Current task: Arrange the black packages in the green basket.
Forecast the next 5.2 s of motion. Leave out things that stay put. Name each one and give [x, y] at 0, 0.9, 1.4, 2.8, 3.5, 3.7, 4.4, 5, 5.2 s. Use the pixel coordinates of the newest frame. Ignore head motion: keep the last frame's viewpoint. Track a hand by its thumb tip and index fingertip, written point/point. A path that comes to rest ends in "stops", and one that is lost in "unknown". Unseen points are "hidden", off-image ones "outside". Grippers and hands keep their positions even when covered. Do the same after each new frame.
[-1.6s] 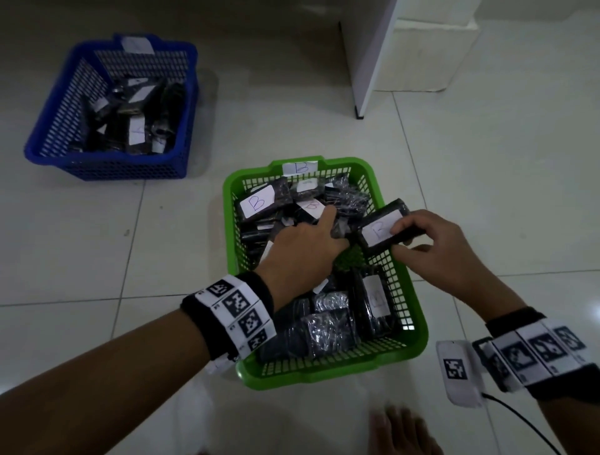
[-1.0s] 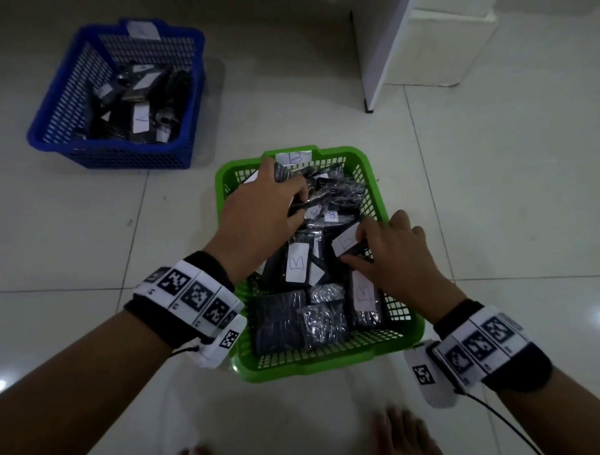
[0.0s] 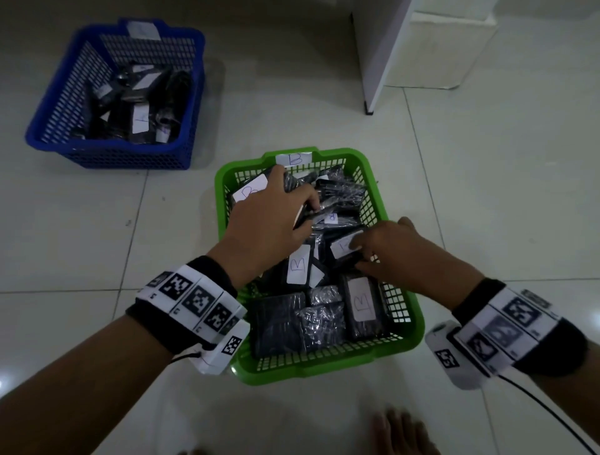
black package with white B label: [345, 246] [346, 249] [349, 245] [353, 262] [339, 267] [342, 260] [353, 246] [338, 246] [338, 246]
black package with red B label: [305, 212] [313, 202] stops
flat black package with blue B label: hidden [303, 246] [292, 249] [338, 323] stops
small shiny wrapped black package: [344, 194] [344, 194] [344, 194] [344, 194] [346, 192] [367, 183] [341, 188] [355, 224] [331, 237]
left hand: [312, 218]/[314, 206] [308, 235]/[279, 228] [296, 232]/[265, 230] [342, 264]/[347, 245] [332, 285]/[334, 262] [334, 280]/[345, 254] [332, 256]/[362, 238] [336, 220]/[331, 177] [311, 233]/[319, 226]
right hand: [356, 263]/[351, 252] [357, 257]/[347, 235] [369, 256]/[356, 248] [376, 268]/[368, 269] [355, 220]/[360, 212] [383, 176]/[387, 173] [354, 187]/[351, 189] [370, 228]/[382, 220] [344, 244]/[356, 234]

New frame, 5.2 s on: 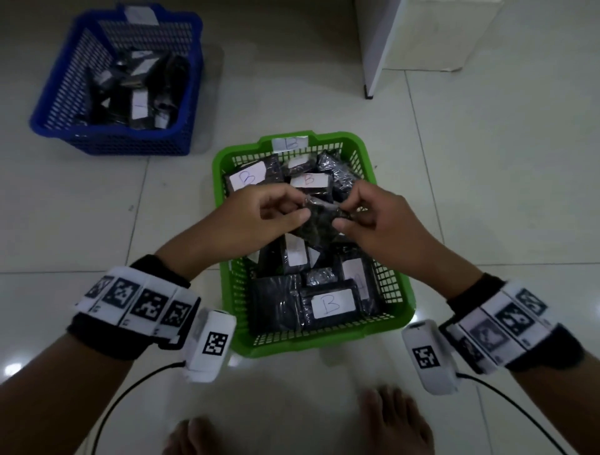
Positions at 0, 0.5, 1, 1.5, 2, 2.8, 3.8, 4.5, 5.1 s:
flat black package with blue B label: [332, 304] [330, 304] [336, 292] [337, 279] [280, 242] [260, 235] [247, 217] [257, 218] [257, 264]
small shiny wrapped black package: [321, 217] [268, 270] [268, 306] stops
small shiny wrapped black package: [315, 310] [315, 310] [315, 310] [315, 310] [315, 310] [317, 297] [319, 297] [318, 294] [330, 294]
left hand: [303, 213]/[311, 208] [275, 255]/[276, 257] [265, 329]/[266, 309] [275, 300]/[280, 268] [256, 226]/[268, 215] [237, 212]/[257, 201] [220, 203]/[234, 189] [231, 202]/[244, 189] [256, 231]/[287, 237]
right hand: [335, 225]/[347, 215] [319, 314]/[308, 288] [327, 286]/[322, 275] [331, 261]/[318, 255] [332, 254]/[323, 247] [325, 333]/[308, 314] [313, 283]/[328, 237] [316, 324]/[317, 275] [355, 322]/[345, 278]

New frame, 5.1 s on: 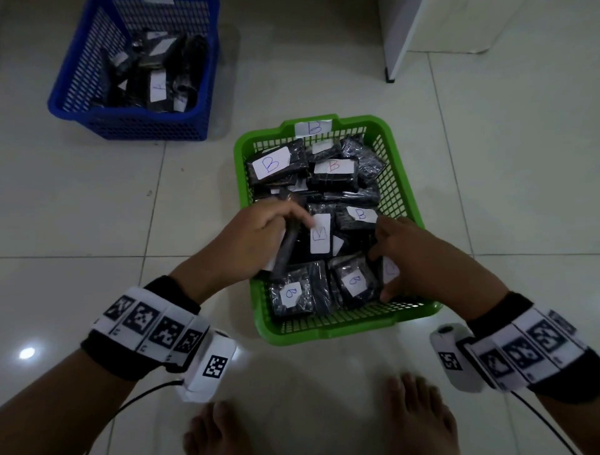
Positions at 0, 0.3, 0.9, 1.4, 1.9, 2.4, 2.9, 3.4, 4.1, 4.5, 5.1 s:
black package with white B label: [358, 217] [358, 217] [361, 215] [358, 217] [398, 216] [399, 227] [386, 254] [397, 270] [397, 268] [397, 263] [397, 263]
flat black package with blue B label: [282, 250] [294, 241] [317, 225] [292, 191] [287, 196] [290, 199] [298, 206] [346, 273] [351, 284] stops
long black package with B label: [390, 272] [392, 271] [393, 267] [393, 267] [411, 275] [405, 274] hidden hidden hidden hidden hidden
left hand: [282, 216]/[314, 222] [368, 308]/[349, 257] [312, 190]/[338, 190] [270, 171]/[273, 152] [272, 177]/[270, 158] [271, 181]/[273, 161] [280, 188]/[283, 168] [344, 249]/[355, 234] [360, 257]/[350, 254] [323, 214]/[317, 191] [330, 194]/[326, 168]
right hand: [380, 309]/[368, 266] [396, 293]/[371, 257] [378, 240]/[372, 229] [355, 238]/[345, 206] [366, 220]/[370, 185] [373, 228]/[385, 215] [363, 260]/[371, 231] [374, 257]/[366, 225] [378, 241]/[369, 232] [365, 198]/[358, 190] [396, 195]/[387, 188]

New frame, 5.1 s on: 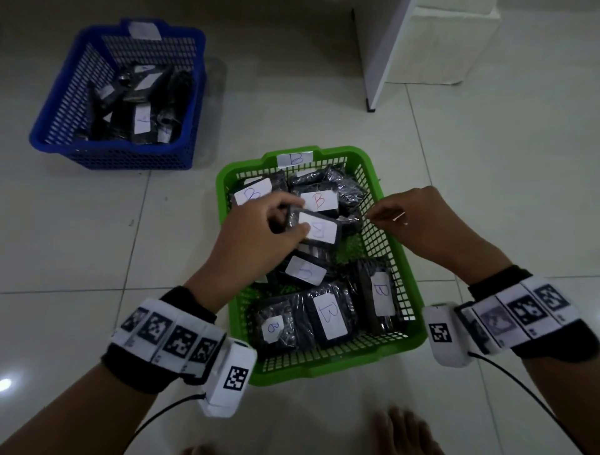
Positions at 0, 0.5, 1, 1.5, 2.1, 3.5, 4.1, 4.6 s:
large black package with blue B label: [257, 191] [257, 191] [257, 191] [269, 191] [292, 236] [278, 178] [279, 190] [277, 192]
black package with red B label: [319, 200] [319, 200] [319, 200] [321, 198] [354, 209] [329, 228] [311, 222] [306, 228]
black package with white B label: [316, 228] [345, 246] [351, 244] [345, 247] [345, 247] [345, 247] [345, 247] [293, 256]
left hand: [310, 227]/[306, 202] [347, 234]/[339, 228] [359, 240]/[343, 230] [285, 213]/[273, 175] [302, 259]/[292, 226] [253, 183]/[250, 182] [265, 189]/[251, 177] [265, 191]/[250, 178]
right hand: [376, 226]/[367, 219] [377, 237]/[368, 228] [376, 237]/[368, 228] [332, 228]/[324, 180] [377, 228]/[353, 192] [347, 255]/[330, 215] [346, 245]/[344, 242] [308, 266]/[309, 254]

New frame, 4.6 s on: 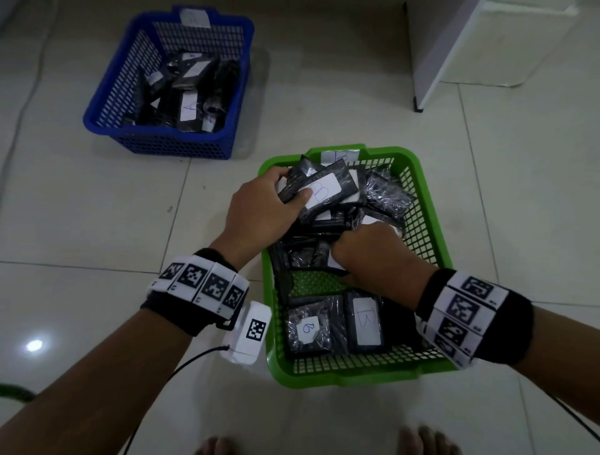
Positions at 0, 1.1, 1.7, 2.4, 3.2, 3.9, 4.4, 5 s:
large black package with blue B label: [322, 190] [322, 192] [323, 192] [325, 193] [337, 207] [342, 238] [342, 229] [350, 241]
black package with red B label: [375, 223] [375, 223] [388, 250] [394, 255] [403, 262] stops
long flat black package with B label: [280, 272] [280, 272] [280, 272] [280, 272] [280, 272] [280, 272] [280, 272] [296, 256]
black package with white B label: [330, 257] [313, 280] [322, 277] [327, 268] [324, 284] stops
left hand: [309, 188]/[293, 173] [309, 190]/[293, 175] [308, 190]/[293, 174] [308, 192]/[294, 177] [327, 202]/[318, 180] [266, 174]/[270, 179] [275, 169]/[275, 181] [265, 169]/[266, 172]
right hand: [345, 269]/[346, 256] [309, 284]/[319, 264] [382, 266]/[360, 221] [343, 283]/[344, 260] [348, 233]/[338, 186] [357, 264]/[341, 222] [360, 258]/[349, 210] [300, 240]/[310, 246]

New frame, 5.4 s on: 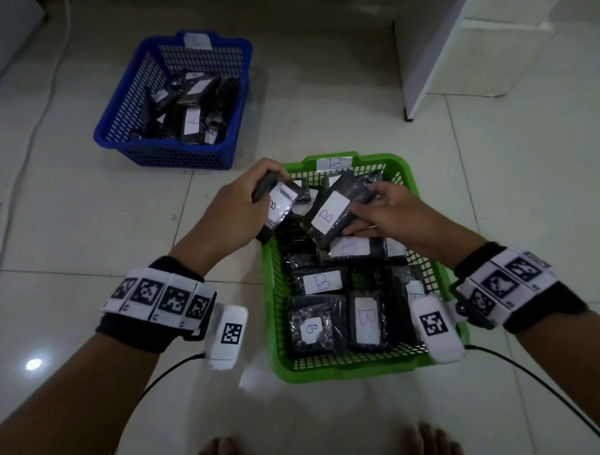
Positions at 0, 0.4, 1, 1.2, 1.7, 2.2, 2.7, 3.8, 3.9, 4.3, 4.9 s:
large black package with blue B label: [352, 248] [352, 248] [333, 253] [331, 256] [305, 261] [320, 256] stops
black package with red B label: [394, 248] [394, 248] [394, 248] [394, 248] [394, 248] [394, 248] [394, 248] [394, 248] [394, 248] [380, 249] [376, 245]
black package with barcode B label: [279, 204] [307, 207] [277, 190] [273, 188] [267, 191] [284, 179] [317, 214] [372, 230] [359, 232] [317, 219] hidden
long flat black package with B label: [335, 210] [336, 207] [303, 196] [299, 192] [293, 195] [375, 261] [373, 315] stops
left hand: [263, 195]/[284, 175] [332, 233]/[316, 187] [300, 202]/[279, 170] [298, 201]/[276, 170] [292, 206]/[271, 173] [318, 189]/[290, 164] [329, 229]/[319, 185] [341, 239]/[341, 207] [346, 227]/[346, 199] [299, 216]/[309, 197] [301, 288]/[312, 274]
right hand: [347, 205]/[347, 200] [333, 216]/[329, 207] [354, 263]/[337, 237] [338, 283]/[332, 246] [304, 270]/[308, 251] [372, 222]/[361, 219] [349, 224]/[348, 203] [393, 217]/[393, 202] [380, 222]/[379, 206] [361, 272]/[358, 261] [365, 287]/[355, 270]

